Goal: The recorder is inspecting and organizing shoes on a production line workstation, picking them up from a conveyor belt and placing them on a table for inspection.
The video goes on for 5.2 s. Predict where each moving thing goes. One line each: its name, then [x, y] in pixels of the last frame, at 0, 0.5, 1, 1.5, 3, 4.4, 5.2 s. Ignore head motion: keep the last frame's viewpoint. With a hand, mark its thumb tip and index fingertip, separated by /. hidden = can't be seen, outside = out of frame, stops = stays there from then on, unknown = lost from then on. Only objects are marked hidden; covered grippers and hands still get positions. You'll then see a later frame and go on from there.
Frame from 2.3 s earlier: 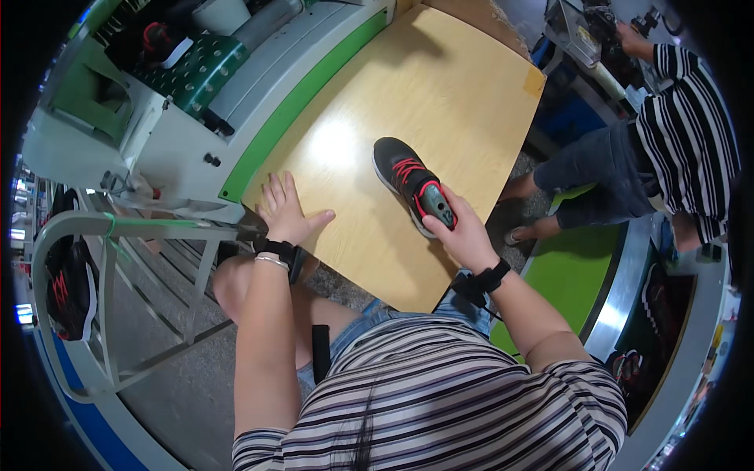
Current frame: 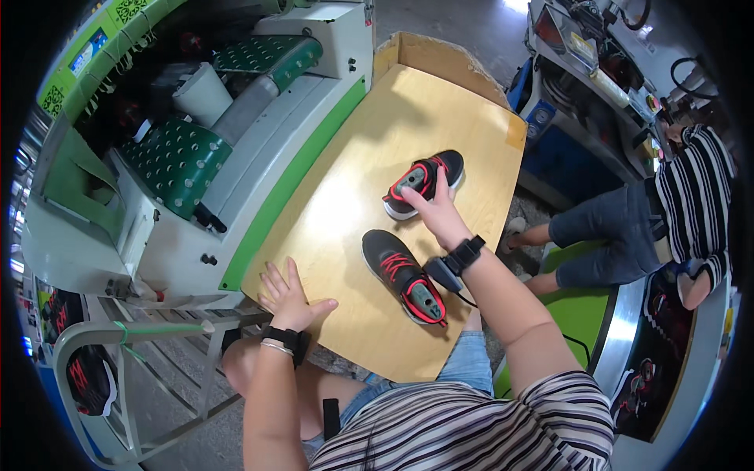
black sneaker with red laces: [424, 184] [428, 199] [449, 273] [457, 270] [455, 271] [447, 269] [452, 276]
black sneaker with red laces: hidden hidden hidden hidden [432, 147] [376, 143] [304, 295]
right hand: [403, 192]/[444, 171] [420, 219]/[414, 180] [419, 300]/[434, 255] [419, 293]/[438, 255] [418, 292]/[435, 256] [435, 308]/[451, 272] [475, 282]/[486, 248]

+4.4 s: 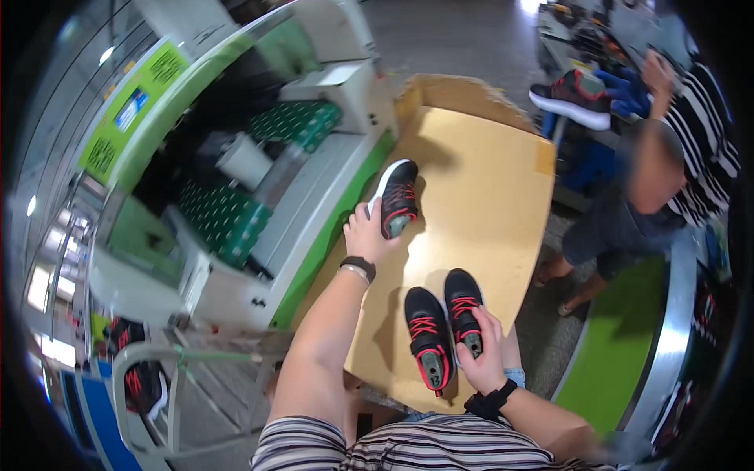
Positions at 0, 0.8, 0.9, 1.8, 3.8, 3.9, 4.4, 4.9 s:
black sneaker with red laces: [428, 338] [428, 338] [428, 338] [423, 339] [440, 315] [439, 315] [346, 208] [255, 132]
black sneaker with red laces: [464, 311] [466, 316] [466, 297] [234, 121] stops
black sneaker with red laces: [396, 198] [337, 337] [346, 350] [182, 192] stops
black sneaker with red laces: hidden [322, 278] [322, 278] [351, 251] [214, 239] [217, 233] [200, 217] [200, 217]
left hand: [396, 240]/[376, 200] [356, 348]/[321, 321] [340, 354]/[320, 320] [331, 281]/[315, 251] [240, 212]/[195, 201] [236, 208]/[192, 199] [361, 316]/[314, 290] [375, 343]/[331, 309]
right hand: [462, 347]/[475, 311] [497, 320]/[510, 285] [505, 296]/[514, 262] [426, 372]/[415, 323] [456, 347]/[476, 308] [454, 348]/[472, 309] [388, 217]/[404, 171] [350, 201]/[352, 161]

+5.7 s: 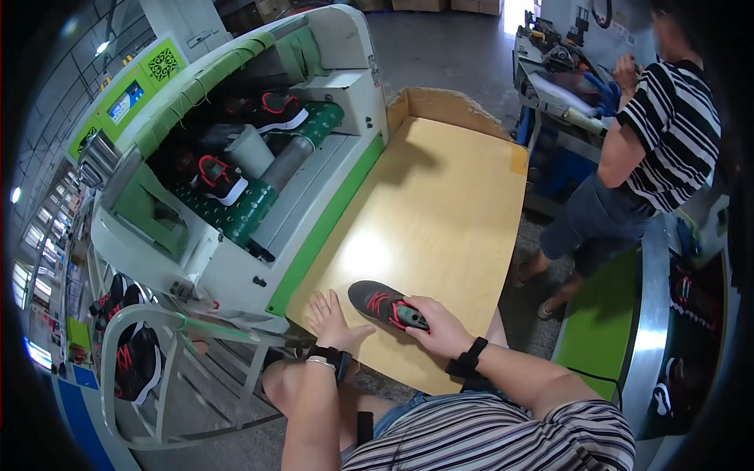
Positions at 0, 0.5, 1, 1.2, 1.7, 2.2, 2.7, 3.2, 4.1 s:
black sneaker with red laces: [386, 307] [385, 308] [447, 257] [440, 255] [354, 160] [266, 131] stops
black sneaker with red laces: hidden [336, 223] [378, 241] [389, 237] [261, 201] [212, 195] stops
left hand: [370, 332]/[325, 291] [340, 309]/[307, 290] [388, 274]/[351, 250] [409, 268]/[374, 231] [287, 224]/[237, 221] [306, 224]/[266, 191] outside outside [361, 321]/[324, 294]
right hand: [410, 330]/[408, 299] [409, 328]/[407, 300] [451, 300]/[468, 262] [437, 300]/[463, 262] [398, 168]/[405, 146] [356, 232]/[349, 193] [423, 354]/[413, 322] [423, 352]/[412, 321] [412, 312]/[408, 286]

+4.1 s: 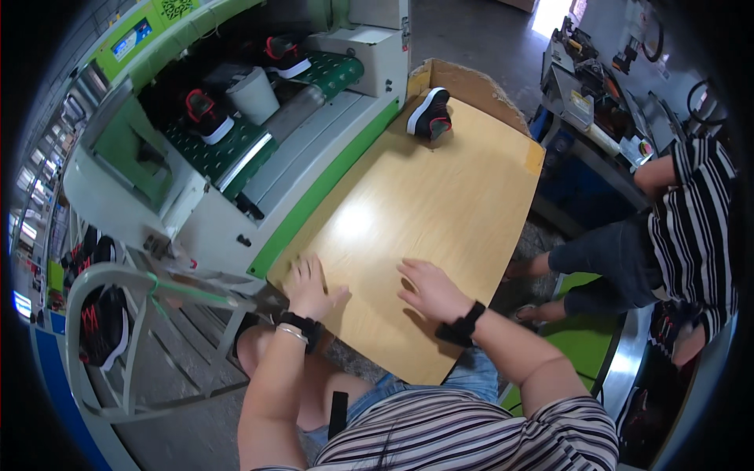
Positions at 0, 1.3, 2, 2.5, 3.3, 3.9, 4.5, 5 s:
black sneaker with red laces: [430, 115] [387, 252] [341, 263] stops
black sneaker with red laces: hidden [627, 408] [627, 408] [627, 408] [636, 387] [493, 355] [492, 350] [502, 339]
left hand: [346, 292]/[312, 256] [321, 292]/[298, 250] [316, 280]/[289, 248] [341, 272]/[316, 228] [448, 331]/[448, 311] [487, 326]/[491, 332] [481, 325]/[487, 333] [487, 321]/[492, 326]
right hand: [403, 294]/[403, 266] [386, 272]/[401, 234] [521, 332]/[525, 320] [584, 465]/[581, 466] [636, 383]/[647, 382] [525, 360]/[522, 331] [508, 367]/[517, 336] [511, 370]/[520, 335]

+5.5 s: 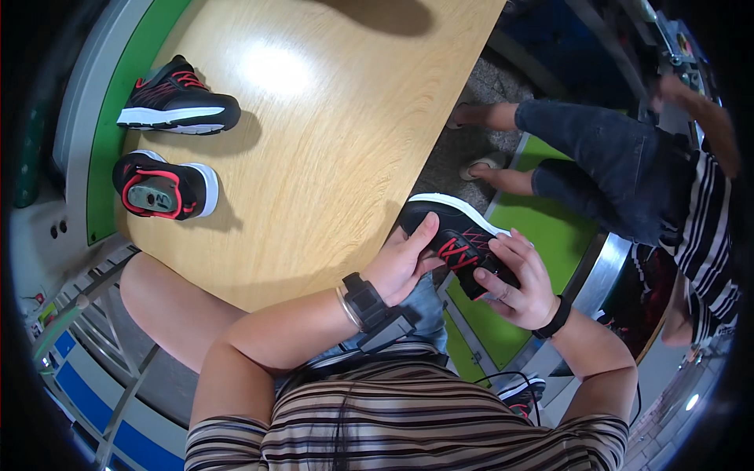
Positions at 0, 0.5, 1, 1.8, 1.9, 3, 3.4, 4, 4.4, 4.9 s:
black sneaker with red laces: [459, 244] [465, 228] [461, 236] [473, 221] [473, 225] [340, 267] [338, 269] [337, 268] [338, 265] [337, 271]
left hand: [428, 214]/[444, 216] [419, 205]/[442, 204] [432, 218]/[437, 210] [439, 211]/[453, 200] [437, 216]/[450, 206] [251, 282]/[271, 274] [252, 286]/[269, 275] [257, 288]/[268, 281] [254, 282]/[267, 274] [256, 292]/[266, 288]
right hand: [489, 296]/[473, 275] [492, 284]/[483, 253] [487, 287]/[477, 269] [512, 271]/[494, 255] [509, 276]/[497, 262] [401, 299]/[357, 315] [401, 300]/[358, 318] [395, 300]/[354, 318] [396, 300]/[354, 312] [399, 299]/[360, 318]

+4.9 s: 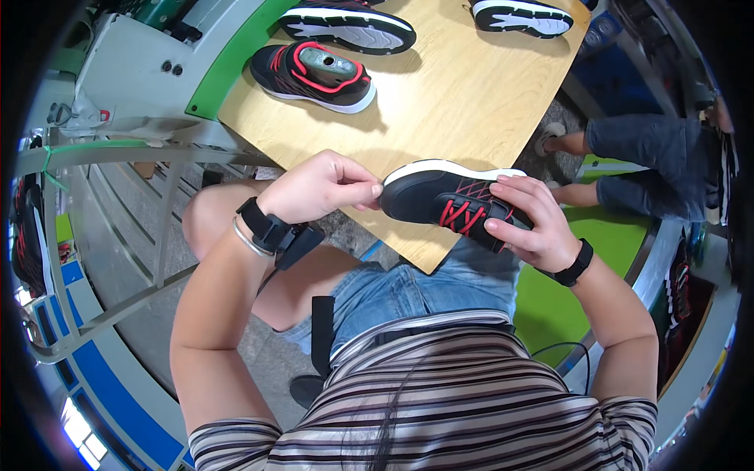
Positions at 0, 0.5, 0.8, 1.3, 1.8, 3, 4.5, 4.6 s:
black sneaker with red laces: [451, 201] [456, 201] [456, 202] [454, 175] [464, 175] [527, 241] [535, 215] [529, 213]
left hand: [381, 189]/[384, 197] [382, 186]/[389, 191] [381, 192]/[391, 191] [383, 161]/[394, 170] [396, 159]/[406, 158] [510, 215]/[520, 225] [518, 234]/[505, 176] [510, 240]/[497, 169]
right hand: [504, 234]/[485, 225] [505, 231]/[488, 224] [507, 233]/[489, 227] [500, 216]/[494, 158] [509, 211]/[509, 151] [554, 275]/[557, 240] [561, 267]/[572, 204] [559, 267]/[570, 201]

